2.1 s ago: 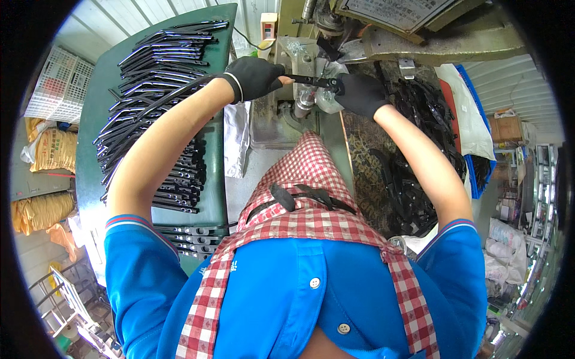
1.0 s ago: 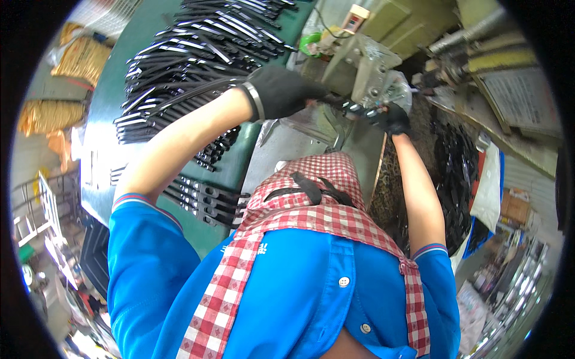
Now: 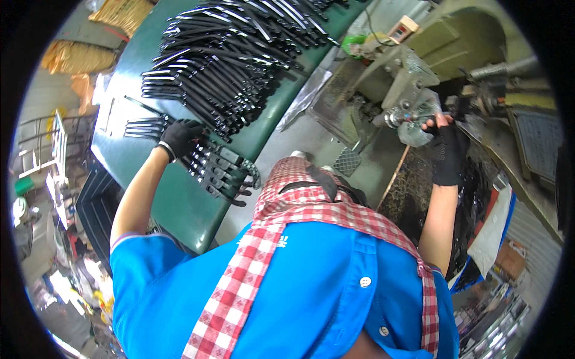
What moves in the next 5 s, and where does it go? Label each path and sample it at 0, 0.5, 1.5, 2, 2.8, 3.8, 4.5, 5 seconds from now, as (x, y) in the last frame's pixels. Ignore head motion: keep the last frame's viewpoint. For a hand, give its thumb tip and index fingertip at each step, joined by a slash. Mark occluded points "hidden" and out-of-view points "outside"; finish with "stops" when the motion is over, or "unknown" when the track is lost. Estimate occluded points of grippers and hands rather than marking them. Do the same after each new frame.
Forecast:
bent black wiper arm: hidden hidden (318, 71) (414, 115) (335, 107) (356, 95) (366, 59) (356, 55)
short black wiper arm head: hidden hidden hidden (461, 175) (417, 164) (427, 151) (437, 132) (433, 138)
left hand: (195, 140)/(202, 131) (192, 135)/(195, 129) (214, 70)/(229, 58) (328, 92)/(334, 78) (364, 134)/(359, 120) (307, 81)/(289, 80) (334, 45)/(318, 43) (369, 73)/(377, 68)
right hand: (438, 116)/(438, 116) (441, 117)/(442, 109) (433, 197)/(440, 197) (459, 176)/(467, 172) (408, 163)/(415, 147) (422, 153)/(432, 143) (422, 140)/(432, 135) (423, 151)/(435, 142)

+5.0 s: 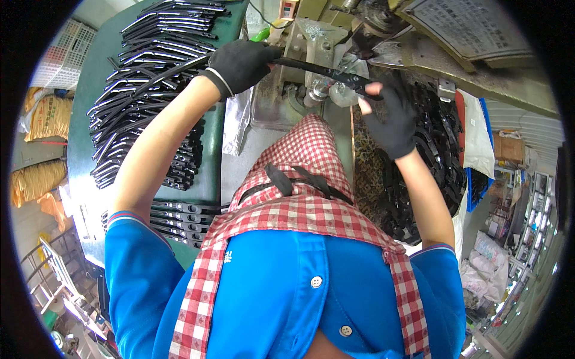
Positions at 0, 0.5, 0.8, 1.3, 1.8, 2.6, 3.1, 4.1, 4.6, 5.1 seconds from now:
bent black wiper arm: (247, 57) (243, 58) (238, 82) (147, 257) (148, 243) (185, 230) (185, 230) (185, 230) (185, 230) hidden
short black wiper arm head: (367, 88) (371, 88) (358, 72) (196, 260) (203, 256) (218, 243) (218, 243) (218, 243) (218, 243) hidden
bent black wiper arm: hidden hidden hidden hidden hidden hidden (179, 153) (267, 119) (269, 64) (266, 59)
short black wiper arm head: hidden hidden hidden hidden hidden hidden (393, 95) (362, 107) (372, 77) (365, 83)
left hand: (270, 66)/(276, 56) (276, 68)/(280, 50) (270, 86)/(284, 71) (154, 251)/(156, 249) (159, 223)/(149, 220) (130, 176)/(133, 165) (199, 148)/(200, 132) (315, 118)/(297, 114) (321, 71)/(309, 61) (319, 76)/(307, 68)
right hand: (359, 107)/(365, 92) (346, 103)/(348, 100) (341, 83)/(344, 78) (345, 83)/(348, 81) (363, 66)/(364, 67) (385, 82)/(389, 79) (393, 91)/(398, 88) (361, 103)/(363, 100) (372, 71)/(376, 75) (363, 79)/(361, 84)

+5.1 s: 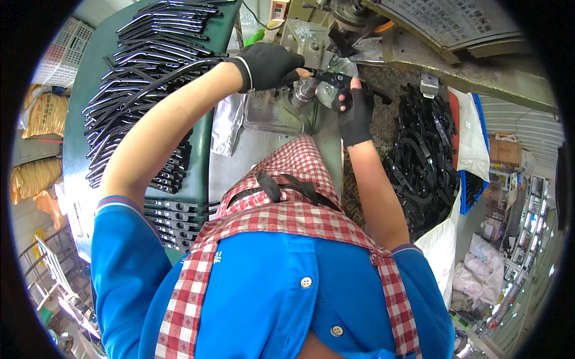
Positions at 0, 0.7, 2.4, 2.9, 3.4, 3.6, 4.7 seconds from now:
bent black wiper arm: (252, 61) (237, 70) (140, 200) (164, 202) stops
short black wiper arm head: (355, 85) (358, 87) (190, 208) (198, 206) stops
bent black wiper arm: hidden hidden hidden hidden (164, 118) (236, 114) (259, 90)
short black wiper arm head: hidden hidden hidden hidden (420, 138) (400, 129) (371, 89)
left hand: (305, 78)/(292, 70) (278, 79)/(277, 61) (143, 195)/(141, 181) (126, 185)/(130, 174) (178, 120)/(177, 105) (270, 121)/(255, 110) (300, 95)/(284, 85)
right hand: (351, 81)/(350, 87) (329, 84)/(335, 83) (334, 62)/(338, 61) (350, 98)/(354, 94) (425, 138)/(423, 135) (432, 122)/(426, 123) (379, 76)/(377, 75)

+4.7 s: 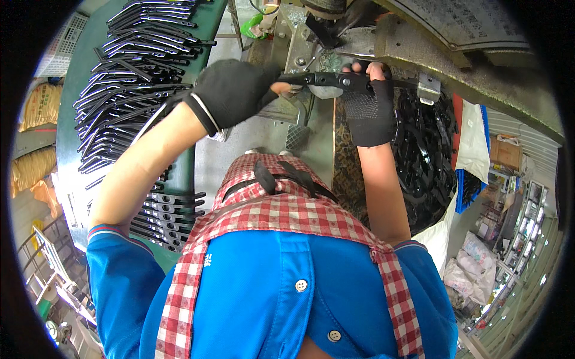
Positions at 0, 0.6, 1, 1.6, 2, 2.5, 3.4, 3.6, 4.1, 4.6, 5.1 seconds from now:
bent black wiper arm: (238, 83) (236, 56) (239, 52) (224, 55) (229, 55) (129, 207) hidden hidden hidden hidden hidden
short black wiper arm head: (364, 83) (354, 70) (359, 77) (353, 79) (359, 59) (184, 206) hidden hidden hidden hidden hidden
bent black wiper arm: hidden hidden hidden hidden hidden hidden hidden hidden (116, 124) (207, 114) (211, 106)
short black wiper arm head: hidden hidden hidden hidden hidden hidden hidden hidden (421, 142) (343, 124) (335, 120)
left hand: (282, 87)/(267, 77) (278, 64)/(261, 58) (280, 64)/(270, 54) (254, 67)/(246, 54) (269, 63)/(281, 45) (133, 210)/(134, 208) (134, 185)/(136, 177) (122, 181)/(121, 170) (115, 127)/(122, 111) (241, 119)/(235, 104) (241, 116)/(224, 105)
right hand: (374, 69)/(372, 68) (361, 58)/(360, 63) (356, 76)/(341, 75) (326, 78)/(327, 83) (329, 68)/(332, 69) (329, 71)/(334, 67) (317, 53)/(314, 57) (355, 91)/(358, 86) (418, 136)/(417, 143) (352, 120)/(344, 116) (329, 104)/(337, 111)

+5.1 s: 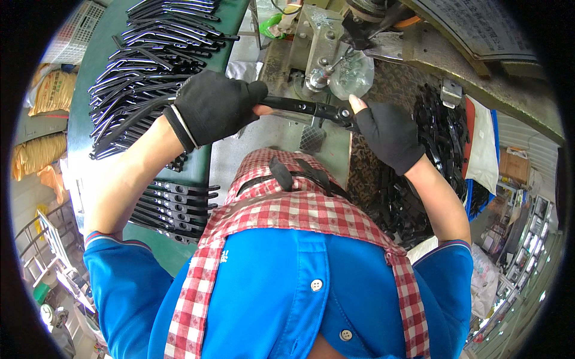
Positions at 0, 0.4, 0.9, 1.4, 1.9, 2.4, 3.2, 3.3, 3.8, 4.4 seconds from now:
bent black wiper arm: (234, 99) (248, 75) (261, 41) (262, 41) (253, 49) (252, 58) (150, 213) (149, 215) (152, 214) hidden
short black wiper arm head: (358, 122) (367, 92) (373, 74) (368, 80) (373, 82) (379, 63) (204, 229) (205, 231) (206, 230) hidden
left hand: (264, 111)/(247, 99) (283, 88)/(269, 76) (294, 56)/(287, 44) (301, 60)/(299, 45) (283, 62)/(278, 51) (284, 65)/(299, 49) (150, 206)/(151, 201) (145, 203)/(140, 196) (141, 195)/(127, 195) (129, 149)/(130, 134)
right hand: (353, 106)/(359, 113) (364, 82)/(372, 86) (368, 67)/(372, 60) (370, 63)/(375, 67) (340, 105)/(341, 102) (346, 74)/(349, 70) (361, 68)/(362, 69) (365, 61)/(365, 64) (369, 52)/(367, 51) (367, 117)/(369, 113)

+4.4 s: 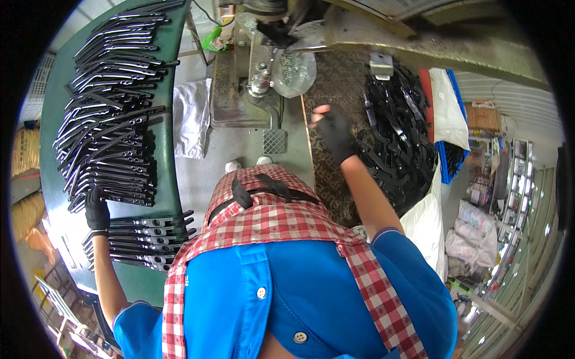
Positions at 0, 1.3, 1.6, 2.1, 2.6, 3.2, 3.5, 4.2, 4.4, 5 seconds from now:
bent black wiper arm: hidden (186, 126) (193, 132) (199, 68) (200, 66) (188, 63) (189, 63) (113, 191) (122, 212) (126, 212)
short black wiper arm head: hidden (311, 119) (307, 114) (321, 69) (313, 76) (320, 77) (322, 80) (187, 164) (176, 207) (172, 208)
left hand: (100, 199)/(98, 184) (225, 132)/(207, 123) (233, 132)/(217, 126) (242, 68)/(229, 59) (245, 71)/(233, 64) (221, 69)/(218, 60) (224, 71)/(218, 57) (127, 191)/(131, 181) (120, 214)/(123, 206) (119, 207)/(117, 193)
right hand: (320, 115)/(322, 110) (300, 102)/(313, 115) (294, 99)/(312, 106) (318, 60)/(321, 39) (305, 59)/(311, 68) (283, 114)/(284, 112) (291, 89)/(293, 84) (294, 72)/(296, 68) (294, 68)/(296, 68) (276, 53)/(278, 50)

